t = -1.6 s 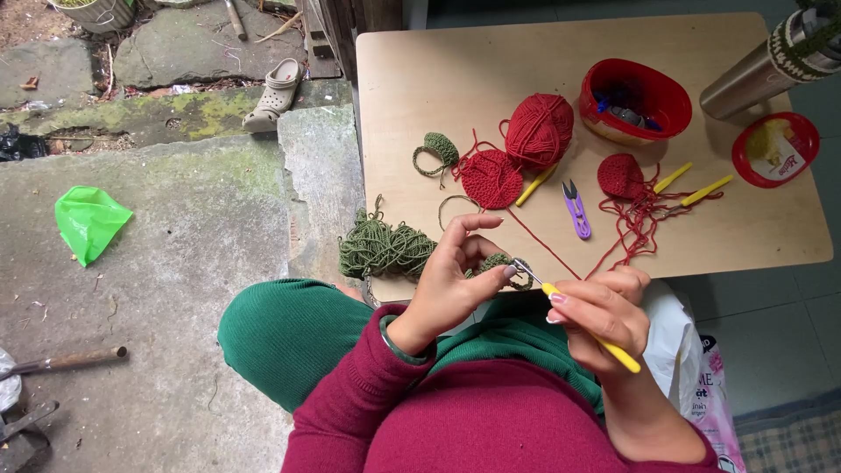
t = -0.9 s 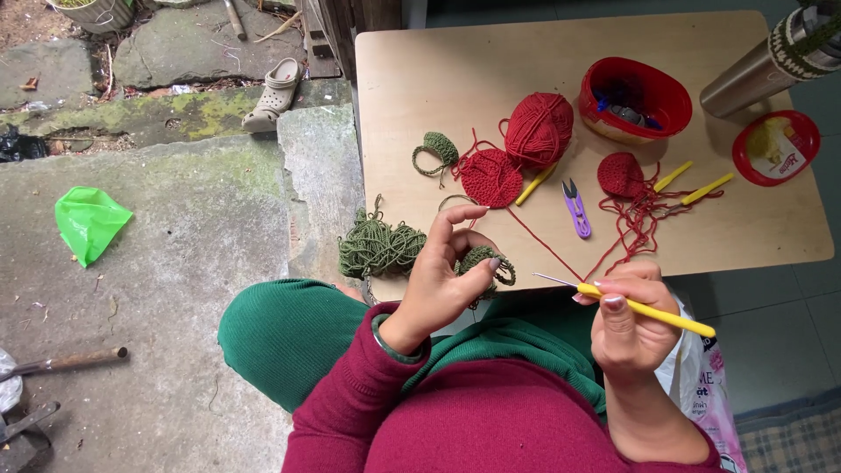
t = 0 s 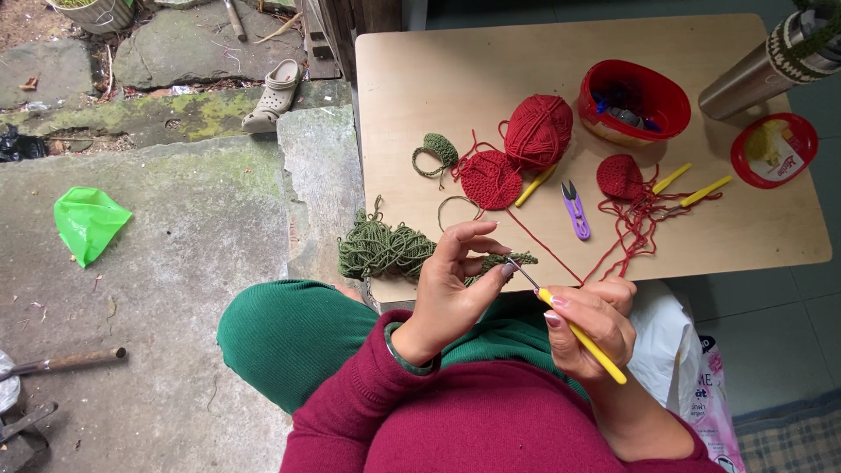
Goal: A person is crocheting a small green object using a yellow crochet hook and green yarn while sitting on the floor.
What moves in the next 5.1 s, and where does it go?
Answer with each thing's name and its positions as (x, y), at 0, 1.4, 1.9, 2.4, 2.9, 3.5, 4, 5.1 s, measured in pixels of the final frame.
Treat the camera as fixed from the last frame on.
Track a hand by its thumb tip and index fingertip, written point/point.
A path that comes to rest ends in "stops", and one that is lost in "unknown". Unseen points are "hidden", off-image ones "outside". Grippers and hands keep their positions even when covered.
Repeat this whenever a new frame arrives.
yellow crochet hook: (573, 328) (584, 299) (587, 294) (590, 293) (593, 292) (591, 281) (595, 286) (587, 284)
small green crochet piece: (503, 263) (502, 260) (508, 263) (510, 269) (524, 274) (522, 293) (521, 288) (520, 275)
left hand: (505, 269)/(491, 222) (508, 268)/(510, 243) (517, 272)/(504, 227) (519, 275)/(510, 240) (526, 280)/(526, 256) (519, 280)/(529, 265) (515, 273)/(512, 262) (512, 266)/(522, 259)
right hand: (546, 315)/(552, 305) (571, 291)/(569, 284) (576, 286)/(574, 279) (586, 287)/(579, 278) (606, 299)/(583, 277) (605, 277)/(582, 273) (604, 284)/(587, 281) (588, 283)/(574, 274)

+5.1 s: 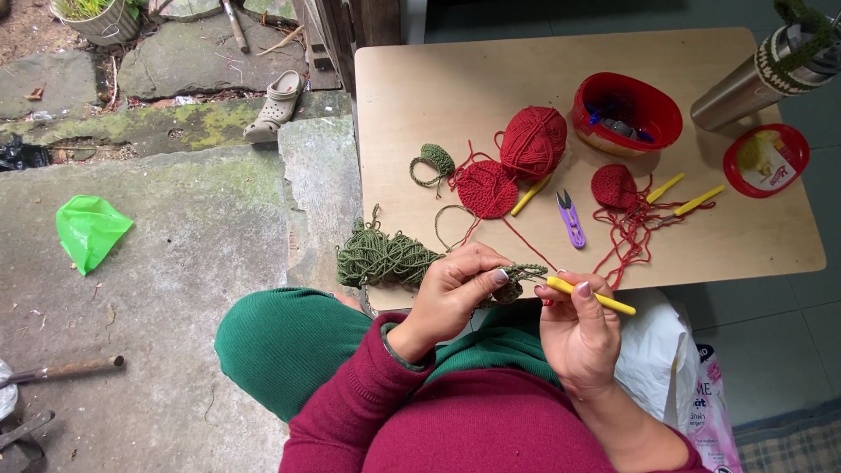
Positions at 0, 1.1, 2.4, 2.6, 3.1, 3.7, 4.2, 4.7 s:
yellow crochet hook: (581, 292) (583, 318) (598, 318) (594, 302) (596, 313) (584, 280) (649, 281) (564, 300)
small green crochet piece: (513, 282) (503, 304) (495, 300) (496, 301) (496, 299) (509, 288) (502, 274) (509, 279)
left hand: (505, 274)/(515, 267) (500, 279)/(498, 294) (506, 312)/(500, 310) (507, 314)/(500, 310) (499, 300)/(500, 306) (520, 304)/(521, 290) (506, 275)/(510, 260) (518, 287)/(514, 268)
right hand: (581, 290)/(568, 282) (572, 318)/(563, 304) (594, 324)/(567, 306) (602, 301)/(577, 297) (591, 320)/(565, 306) (595, 273)/(573, 274) (657, 271)/(633, 297) (523, 289)/(530, 268)

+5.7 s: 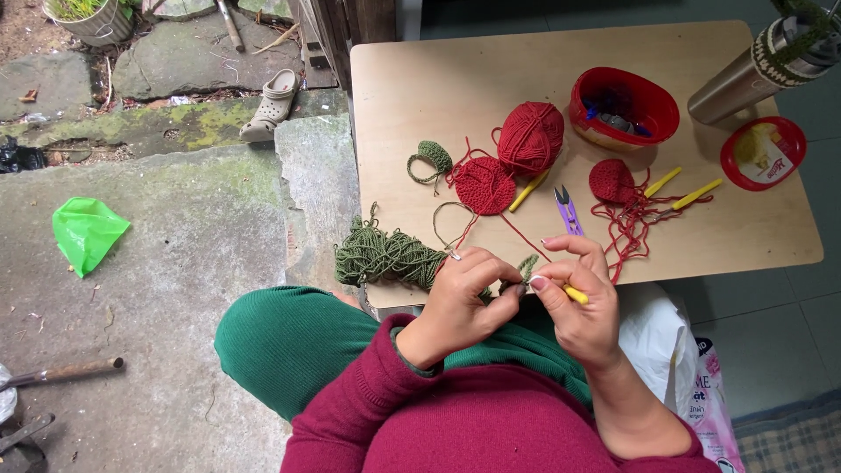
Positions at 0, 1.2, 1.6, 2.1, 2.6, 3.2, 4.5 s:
yellow crochet hook: (573, 292) (570, 281) (631, 319) (564, 328) (564, 328) (569, 333) (554, 339)
small green crochet piece: (520, 276) (525, 304) (509, 273) (506, 273) (509, 277) (511, 297) (527, 277)
left hand: (520, 286)/(524, 282) (513, 289)/(513, 290) (496, 259)/(501, 258) (487, 262)/(494, 260) (491, 268)/(498, 267) (493, 269)/(503, 273) (485, 260)/(489, 263)
right hand: (536, 276)/(533, 277) (532, 266)/(530, 261) (674, 329)/(595, 296) (543, 327)/(539, 308) (542, 323)/(539, 307) (543, 337)/(540, 318) (537, 332)/(535, 322)

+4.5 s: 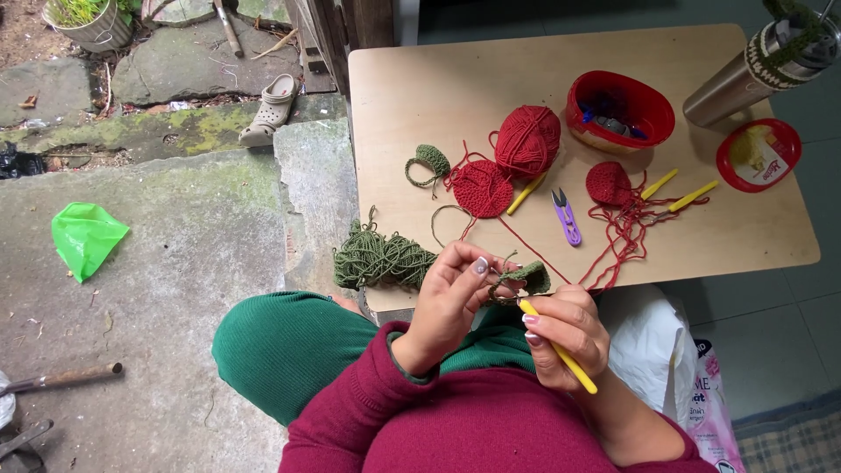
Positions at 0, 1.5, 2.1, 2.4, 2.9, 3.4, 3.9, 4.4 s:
yellow crochet hook: (552, 342) (558, 332) (579, 313) (625, 290) (560, 314) (563, 346) (566, 333) (543, 304)
small green crochet piece: (524, 280) (507, 279) (494, 285) (485, 286) (520, 291) (542, 289) (544, 275) (502, 286)
left hand: (483, 263)/(487, 265) (490, 260)/(490, 259) (498, 267)/(497, 260) (477, 256)/(478, 241) (499, 283)/(508, 266) (516, 302)/(511, 296) (511, 286)/(503, 285) (496, 267)/(487, 265)
right hand: (535, 334)/(532, 324) (534, 326)/(531, 318) (569, 313)/(549, 301) (641, 284)/(616, 290) (514, 298)/(529, 281) (544, 293)/(547, 305) (543, 285)/(547, 292) (507, 284)/(506, 269)

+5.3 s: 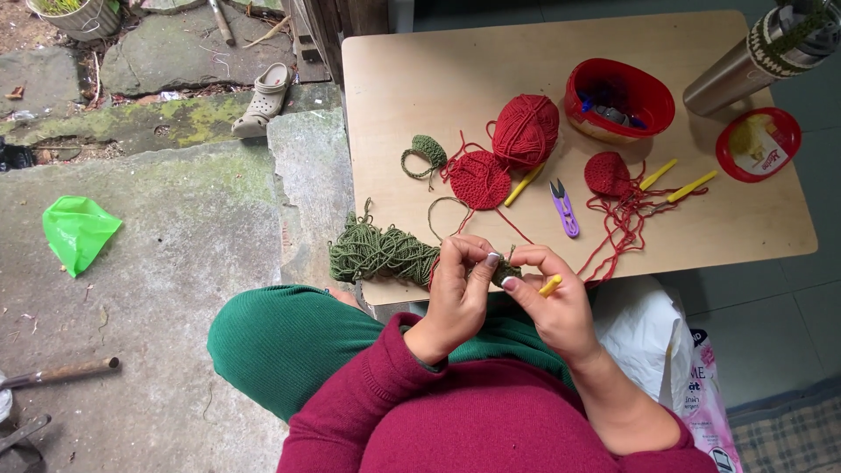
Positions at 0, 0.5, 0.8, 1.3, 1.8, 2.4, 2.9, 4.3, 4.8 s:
yellow crochet hook: (548, 286) (553, 283) (548, 283) (532, 300) (570, 289) (613, 284) (590, 285) stops
small green crochet piece: (505, 275) (500, 279) (500, 283) (497, 282) (515, 281) (499, 277) (505, 297) (511, 297) (502, 251)
left hand: (491, 258)/(482, 259) (495, 261)/(486, 262) (496, 261)/(486, 265) (497, 263)/(487, 264) (501, 270)/(507, 244) (493, 265)/(504, 257) (502, 274)/(514, 270) (501, 274)/(515, 271) (479, 274)/(459, 251)
right hand: (506, 281)/(511, 263) (509, 279)/(510, 270) (503, 294)/(502, 273) (490, 300)/(520, 256) (525, 276)/(525, 265) (648, 262)/(580, 254) (617, 268)/(575, 280) (613, 269)/(576, 282) (616, 289)/(579, 282)

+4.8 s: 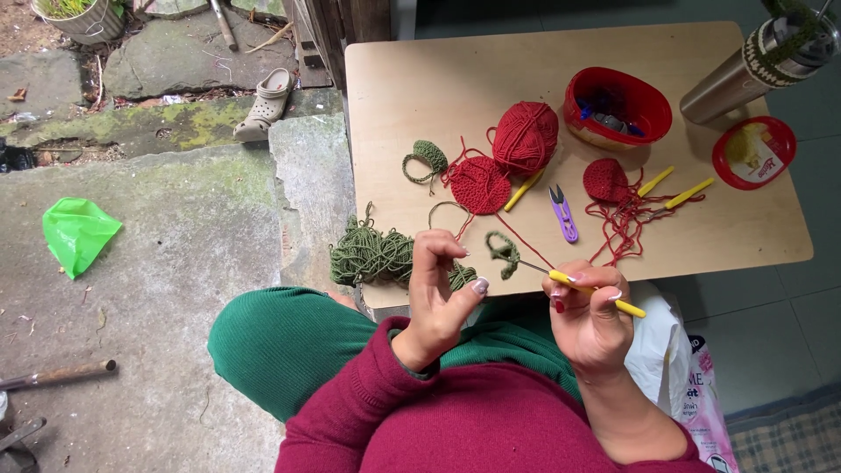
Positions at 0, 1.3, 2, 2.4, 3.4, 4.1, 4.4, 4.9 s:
yellow crochet hook: (585, 289) (554, 304) (581, 293) (593, 293) (561, 299) (579, 284) (577, 284) (627, 279)
small green crochet piece: (503, 255) (479, 261) (483, 262) (487, 266) (507, 265) (515, 287) (521, 292) (513, 292)
left hand: (481, 277)/(460, 255) (485, 261)/(496, 235) (488, 268)/(487, 226) (502, 273)/(497, 231) (508, 276)/(518, 261) (511, 291)/(519, 274) (518, 298)/(526, 283) (508, 280)/(515, 276)
right hand: (616, 293)/(579, 286) (543, 319)/(531, 304) (588, 299)/(565, 285) (606, 290)/(580, 283) (526, 280)/(526, 279) (542, 275)/(533, 278) (542, 274)/(534, 288) (665, 262)/(598, 264)

